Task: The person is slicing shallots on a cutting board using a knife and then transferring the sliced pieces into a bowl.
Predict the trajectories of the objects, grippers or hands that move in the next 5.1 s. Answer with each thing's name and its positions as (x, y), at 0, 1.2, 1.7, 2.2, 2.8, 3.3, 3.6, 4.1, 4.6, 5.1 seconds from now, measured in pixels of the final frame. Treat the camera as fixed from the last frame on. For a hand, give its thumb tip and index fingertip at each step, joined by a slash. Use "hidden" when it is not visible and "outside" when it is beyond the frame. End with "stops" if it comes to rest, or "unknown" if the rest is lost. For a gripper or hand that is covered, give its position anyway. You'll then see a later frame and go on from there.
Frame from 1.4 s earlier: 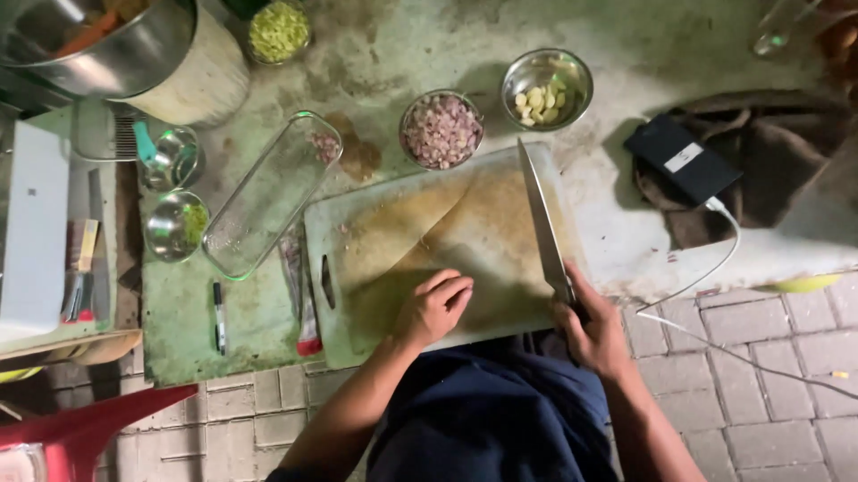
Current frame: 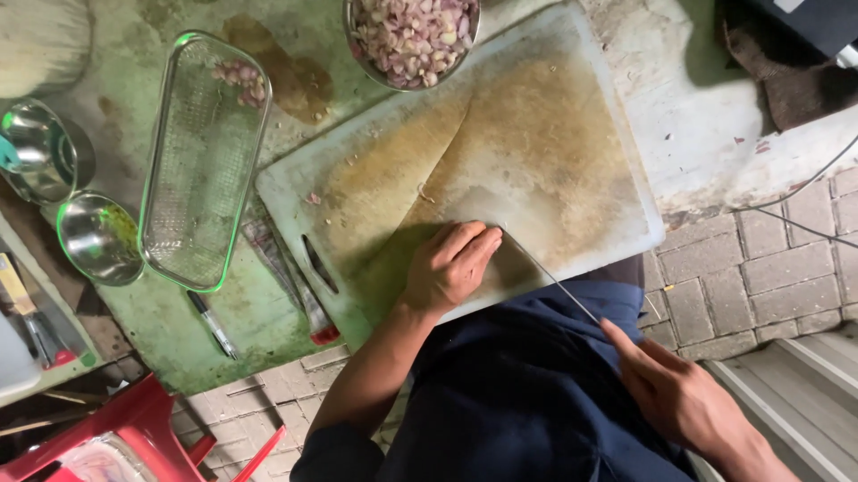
chef's knife with black handle: (579, 304) (589, 310) (536, 268) (576, 303) (579, 304) (583, 301) (575, 297) stops
right hand: (627, 374)/(608, 326) (647, 380)/(619, 334) (579, 331)/(557, 279) (631, 369)/(606, 322) (634, 380)/(609, 328) (639, 372)/(616, 324) (630, 362)/(605, 313) (630, 363)/(602, 318) (628, 362)/(600, 318) (620, 360)/(595, 312)

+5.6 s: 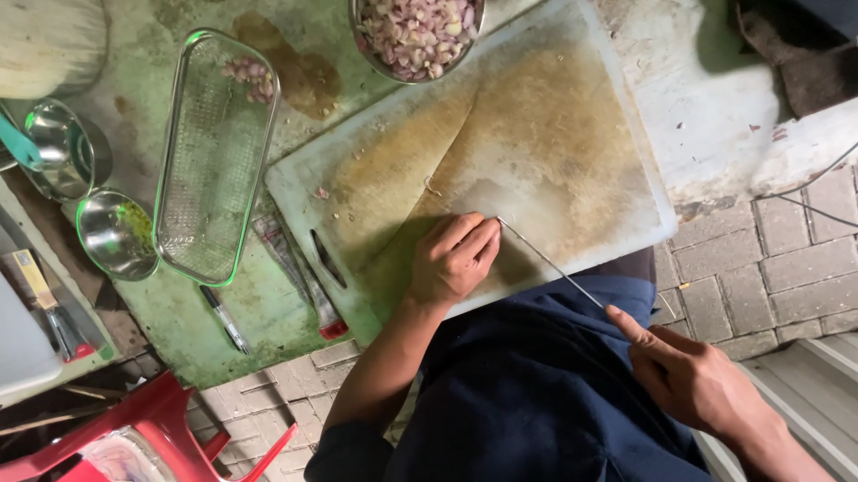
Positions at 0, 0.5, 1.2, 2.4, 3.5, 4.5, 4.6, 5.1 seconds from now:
chef's knife with black handle: (585, 292) (562, 276) (581, 291) (583, 286) (597, 277) (589, 288) (575, 292) (557, 293)
left hand: (493, 218)/(494, 229) (494, 219)/(494, 228) (490, 218)/(494, 230) (494, 218)/(497, 220) (495, 233)/(503, 225) (485, 238)/(494, 214) (494, 234)/(503, 210) (502, 237)/(512, 223)
right hand: (641, 358)/(615, 312) (614, 338)/(586, 291) (635, 359)/(611, 308) (631, 354)/(610, 303) (650, 320)/(615, 302) (637, 334)/(609, 302) (617, 334)/(591, 301) (596, 333)/(571, 301)

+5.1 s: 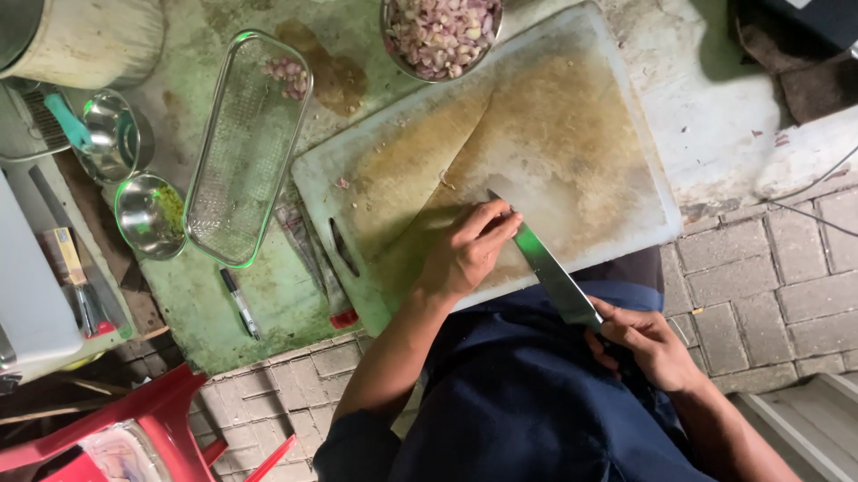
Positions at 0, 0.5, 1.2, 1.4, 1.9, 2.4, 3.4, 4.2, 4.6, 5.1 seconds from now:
chef's knife with black handle: (566, 289) (544, 219) (609, 179) (602, 167) (594, 138) (602, 139) (576, 280) (571, 259) (578, 285) (564, 255)
left hand: (514, 229)/(524, 216) (470, 130)/(477, 116) outside (380, 34)/(391, 4) (274, 76)/(290, 64) (287, 83)/(286, 83) (522, 212)/(523, 211) stops
right hand: (604, 330)/(579, 297) (576, 254)/(550, 219) (641, 226)/(624, 189) (637, 215)/(614, 178) (625, 192)/(608, 148) (627, 193)/(613, 157) (625, 348)/(600, 295) (622, 333)/(596, 273) (629, 361)/(602, 302) (611, 326)/(586, 271)

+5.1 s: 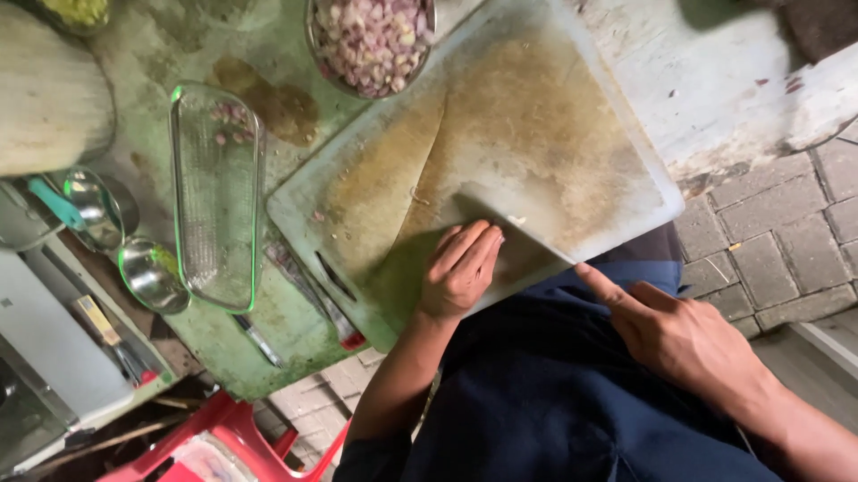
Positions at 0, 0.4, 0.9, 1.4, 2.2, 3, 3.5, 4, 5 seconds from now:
chef's knife with black handle: (558, 253) (572, 275) (534, 247) (560, 271) (534, 246) (538, 257) (547, 266) (542, 263) (540, 261)
right hand: (618, 323)/(583, 269) (638, 349)/(600, 295) (592, 317)/(557, 259) (618, 341)/(583, 285) (588, 308)/(556, 252) (590, 324)/(558, 268) (605, 332)/(569, 277) (597, 333)/(564, 274) (597, 325)/(560, 274)

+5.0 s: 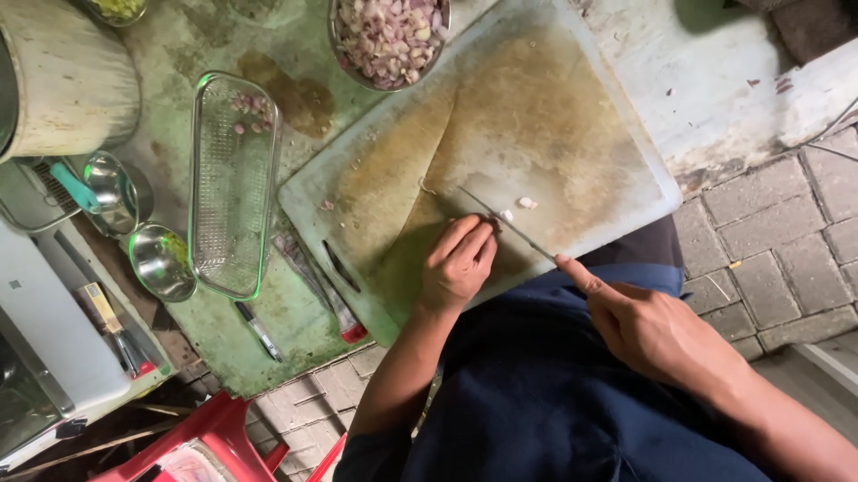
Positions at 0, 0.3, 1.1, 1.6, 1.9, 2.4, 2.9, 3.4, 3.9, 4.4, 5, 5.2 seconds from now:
chef's knife with black handle: (542, 250) (539, 248) (525, 229) (578, 248) (613, 271) (605, 268) (546, 256) (509, 219) (438, 108) (499, 59) stops
small peeled shallot piece: (503, 218) (501, 216) (504, 214) (516, 212) (519, 209) (501, 214) (512, 227) hidden hidden hidden hidden hidden
left hand: (487, 221)/(492, 224) (484, 218)/(489, 223) (492, 222)/(491, 227) (552, 268)/(559, 240) (536, 271)/(536, 205) (489, 223)/(492, 188) (518, 236)/(515, 204) (487, 186)/(483, 165) (332, 4)/outside outside outside (239, 4)/outside
right hand: (597, 313)/(561, 264) (598, 310)/(564, 276) (580, 287)/(545, 235) (617, 294)/(586, 266) (662, 317)/(629, 287) (640, 302)/(614, 274) (580, 287)/(556, 258) (538, 255)/(513, 221) (470, 135)/(443, 112) (529, 106)/(511, 71) (532, 99)/(517, 64) (528, 100)/(516, 64)

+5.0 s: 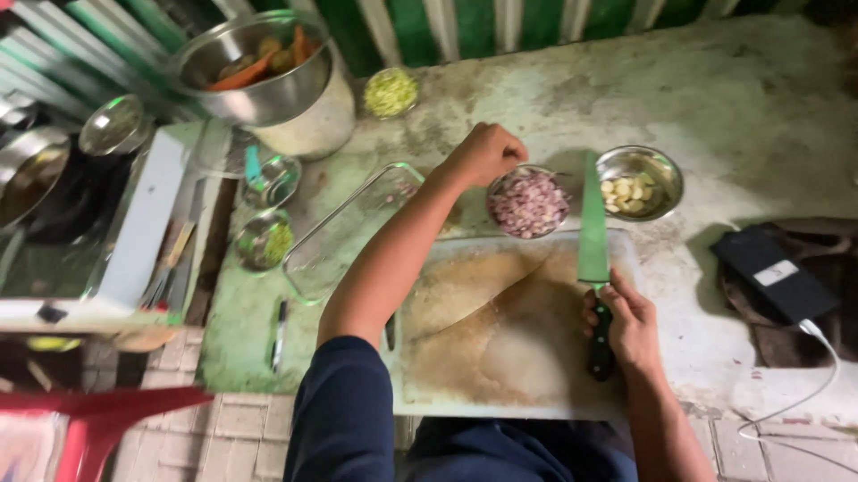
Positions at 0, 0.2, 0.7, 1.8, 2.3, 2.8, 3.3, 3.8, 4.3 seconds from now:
chef's knife with black handle: (594, 261) (593, 260) (587, 263) (586, 264) (586, 264) (583, 272) (606, 378) (579, 430) (571, 426)
small peeled shallot piece: hidden hidden hidden hidden hidden hidden (549, 360) (549, 340) (560, 335)
left hand: (516, 157)/(523, 161) (473, 152)/(478, 149) (397, 199)/(411, 182) (403, 197)/(407, 195) (397, 209)/(401, 200) (409, 208)/(396, 204) (554, 356)/(542, 353) (541, 334)/(546, 342) (556, 331)/(556, 340)
right hand: (603, 290)/(601, 267) (600, 289)/(600, 267) (595, 290)/(584, 283) (595, 292)/(584, 275) (596, 290)/(585, 271) (589, 297)/(582, 277) (615, 428)/(619, 379) outside/(594, 454) outside/(588, 453)

